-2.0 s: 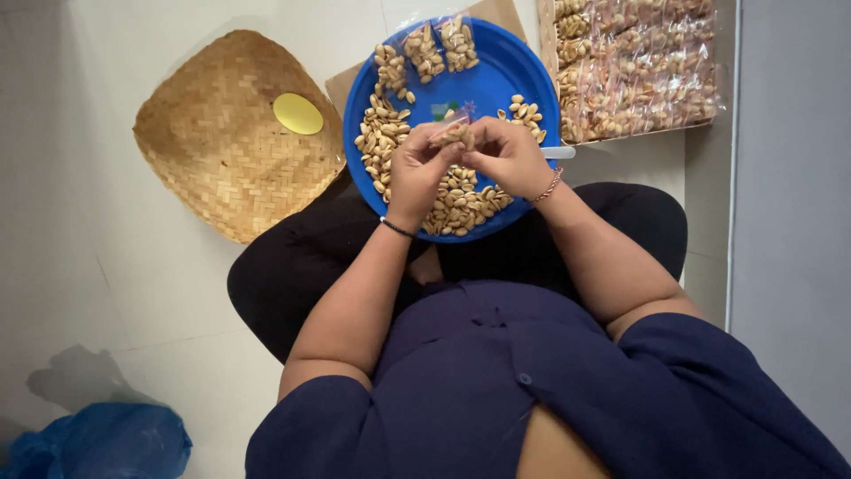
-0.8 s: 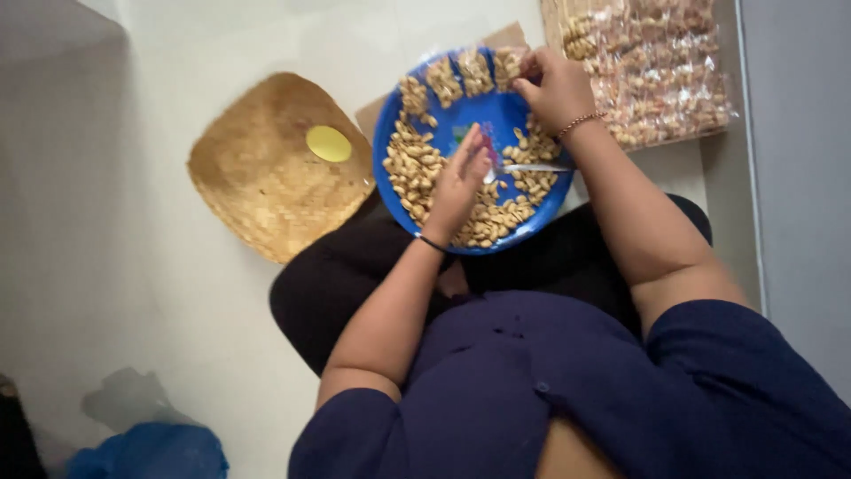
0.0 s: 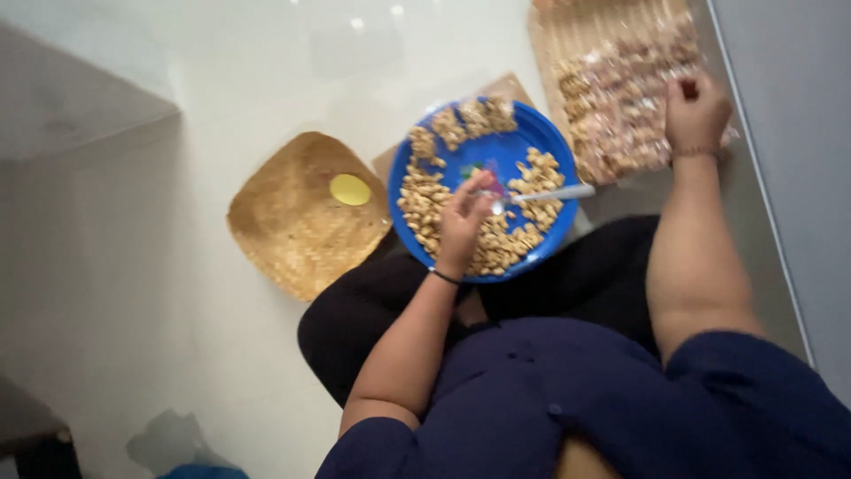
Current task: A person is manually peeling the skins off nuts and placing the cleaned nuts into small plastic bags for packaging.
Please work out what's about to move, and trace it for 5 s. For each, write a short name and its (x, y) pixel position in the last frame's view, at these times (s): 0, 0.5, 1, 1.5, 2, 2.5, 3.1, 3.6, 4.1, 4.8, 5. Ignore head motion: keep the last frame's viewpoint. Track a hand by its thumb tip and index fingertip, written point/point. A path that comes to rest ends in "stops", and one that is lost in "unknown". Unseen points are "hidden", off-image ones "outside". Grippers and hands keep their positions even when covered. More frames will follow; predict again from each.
small clear bag of peanuts: hidden hidden (588, 64) (539, 167) (500, 206) (500, 216) (512, 204) (512, 198) stops
left hand: (490, 198)/(487, 177) (485, 200)/(486, 181) (489, 197)/(491, 178) (508, 212)/(484, 171) (496, 212)/(492, 193) (495, 204)/(494, 194) (508, 213)/(509, 196) (507, 214)/(497, 192) (501, 206)/(501, 189) stops
right hand: (676, 82)/(674, 85) (599, 73)/(598, 72) (593, 60)/(601, 57) (561, 144)/(557, 138) (501, 211)/(501, 196) (516, 225)/(499, 201) (522, 219)/(505, 184) (514, 210)/(510, 190) (520, 208)/(509, 188) (506, 217)/(500, 186) (503, 210)/(504, 189)

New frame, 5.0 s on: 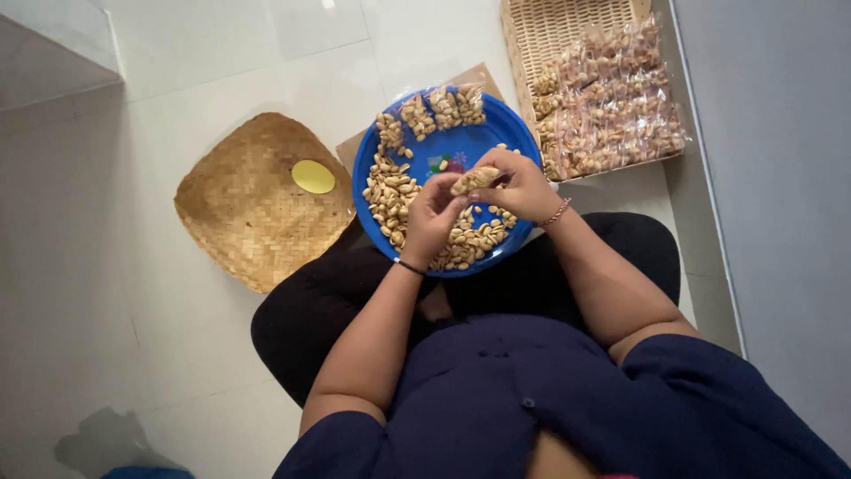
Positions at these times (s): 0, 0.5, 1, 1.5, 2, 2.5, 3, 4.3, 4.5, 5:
small clear bag of peanuts: (475, 181) (481, 197) (494, 147) (494, 116) stops
small clear bag of peanuts: hidden hidden hidden hidden hidden (554, 122) (467, 202) (452, 183) stops
left hand: (467, 197)/(462, 175) (461, 194)/(465, 172) (460, 187)/(463, 174) (468, 193)/(470, 182) (470, 194)/(473, 182) (468, 193)/(472, 181) (484, 208)/(483, 188) (463, 189)/(466, 178) (460, 186)/(459, 167) (464, 190)/(456, 170)
right hand: (468, 199)/(470, 177) (476, 211)/(474, 184) (494, 169)/(506, 155) (497, 119)/(515, 106) (604, 100)/(597, 98) (567, 110)/(571, 121) (485, 190)/(479, 180) (500, 113)/(511, 115) (503, 110)/(508, 108) (465, 178)/(470, 169)

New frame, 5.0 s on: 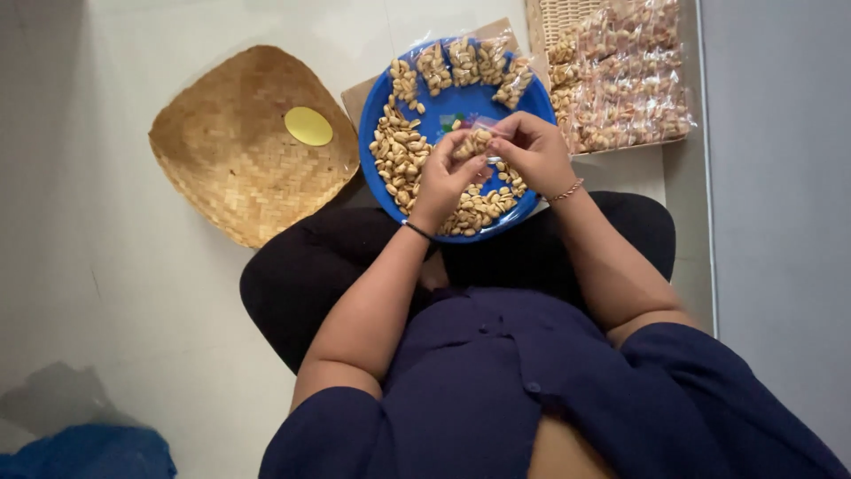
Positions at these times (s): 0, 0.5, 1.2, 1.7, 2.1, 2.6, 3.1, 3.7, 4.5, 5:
small clear bag of peanuts: (473, 142) (490, 139) (493, 133) (493, 132) (472, 135) (477, 148) (481, 132) (483, 145) (479, 156) (487, 153)
left hand: (484, 157)/(476, 134) (480, 158)/(485, 148) (488, 160)/(483, 135) (501, 167)/(480, 126) (464, 140)/(468, 117) (482, 155)/(480, 140) (496, 167)/(469, 113) (482, 158)/(483, 150) (478, 171)/(485, 141) (487, 166)/(493, 148)
right hand: (486, 144)/(491, 134) (494, 173)/(496, 137) (489, 156)/(493, 137) (471, 155)/(497, 151) (477, 164)/(482, 148) (470, 172)/(478, 171) (466, 163)/(481, 142) (463, 169)/(477, 166) (497, 153)/(488, 122) (493, 149)/(496, 140)

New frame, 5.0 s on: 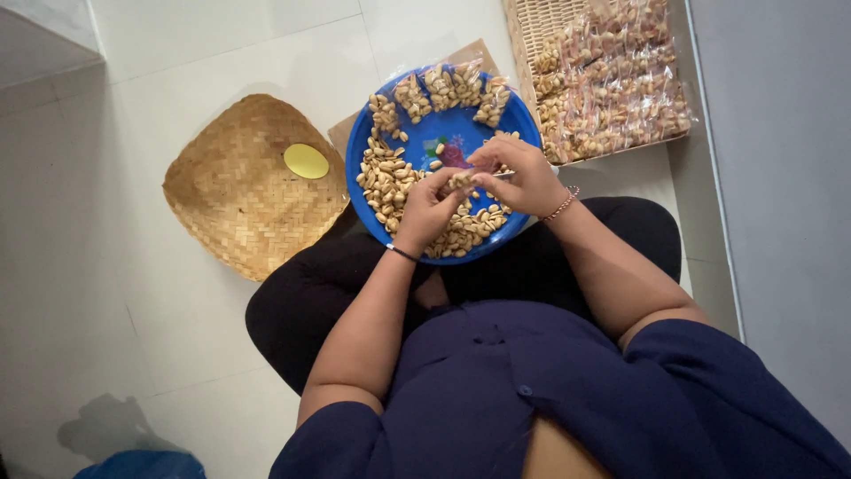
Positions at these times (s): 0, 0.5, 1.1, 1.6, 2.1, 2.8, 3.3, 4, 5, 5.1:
small clear bag of peanuts: (460, 181) (469, 181) (467, 179) (472, 153) (455, 87) (454, 101) stops
small clear bag of peanuts: hidden hidden hidden hidden hidden (566, 130) (561, 119) (453, 159) (457, 172) (455, 169)
left hand: (471, 188)/(475, 170) (470, 184)/(475, 175) (473, 187)/(472, 171) (477, 185)/(453, 147) (465, 174)/(459, 151) (469, 179)/(471, 165) (472, 180)/(473, 167) (451, 173)/(450, 160) (468, 185)/(463, 164) (464, 180)/(455, 150)
right hand: (470, 174)/(472, 165) (498, 157)/(474, 145) (473, 177)/(475, 169) (474, 146)/(480, 150) (455, 90)/(455, 75) (559, 111)/(573, 122) (571, 110)/(579, 127) (454, 176)/(454, 147) (462, 173)/(462, 147) (462, 169)/(462, 151)

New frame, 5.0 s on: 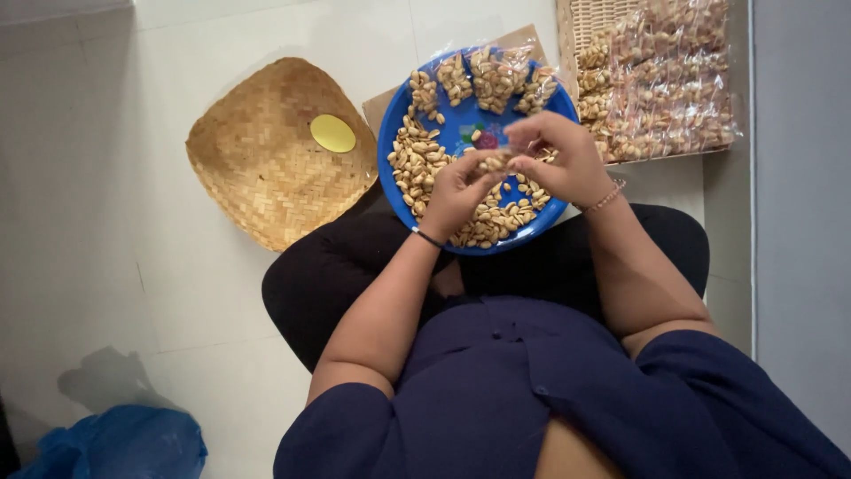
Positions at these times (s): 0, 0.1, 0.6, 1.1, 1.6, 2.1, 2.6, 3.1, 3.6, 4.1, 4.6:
small clear bag of peanuts: (496, 161) (494, 158) (498, 164) (495, 155) (494, 161) (501, 177) (502, 163) (501, 171) (466, 83) stops
left hand: (504, 176)/(502, 154) (502, 171)/(497, 139) (489, 165)/(489, 141) (502, 169)/(500, 148) (498, 173)/(498, 150) (503, 180)/(505, 145) (502, 175)/(502, 150) (489, 163)/(498, 149) (451, 136)/(446, 108) (458, 140)/(460, 110) (484, 163)/(477, 128)
right hand: (503, 163)/(506, 136) (503, 159)/(505, 140) (518, 158)/(503, 132) (499, 164)/(503, 134) (524, 142)/(507, 135) (512, 170)/(508, 167) (512, 153)/(508, 147) (508, 176)/(511, 163) (460, 96)/(479, 84) (591, 147)/(608, 150) (630, 116)/(636, 115)

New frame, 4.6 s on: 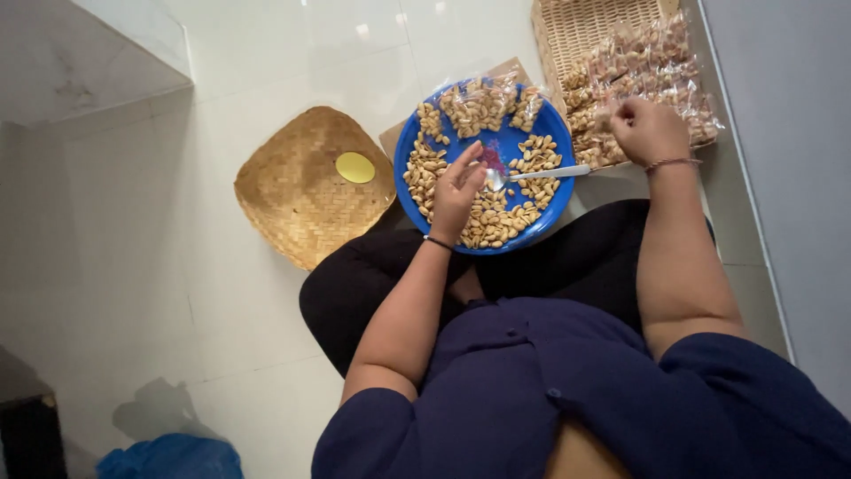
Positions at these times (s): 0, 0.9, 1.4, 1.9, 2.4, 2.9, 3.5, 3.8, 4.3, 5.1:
small clear bag of peanuts: (605, 117) (489, 155) (494, 160) (500, 140) (486, 161) (437, 123) stops
left hand: (485, 171)/(476, 142) (482, 164)/(482, 151) (498, 172)/(495, 160) (510, 177)/(490, 138) (486, 165)/(492, 150) (420, 154)/(417, 140) (447, 153)/(446, 131) (450, 154)/(464, 137) (495, 191)/(497, 174) (503, 198)/(499, 182)
right hand: (611, 120)/(617, 120) (519, 144)/(497, 113) (499, 163)/(497, 144) (497, 153)/(506, 133) (490, 177)/(493, 165) (449, 121)/(452, 127) (596, 108)/(595, 107) (599, 148)/(614, 163) (605, 149)/(610, 158) (633, 124)/(640, 120)

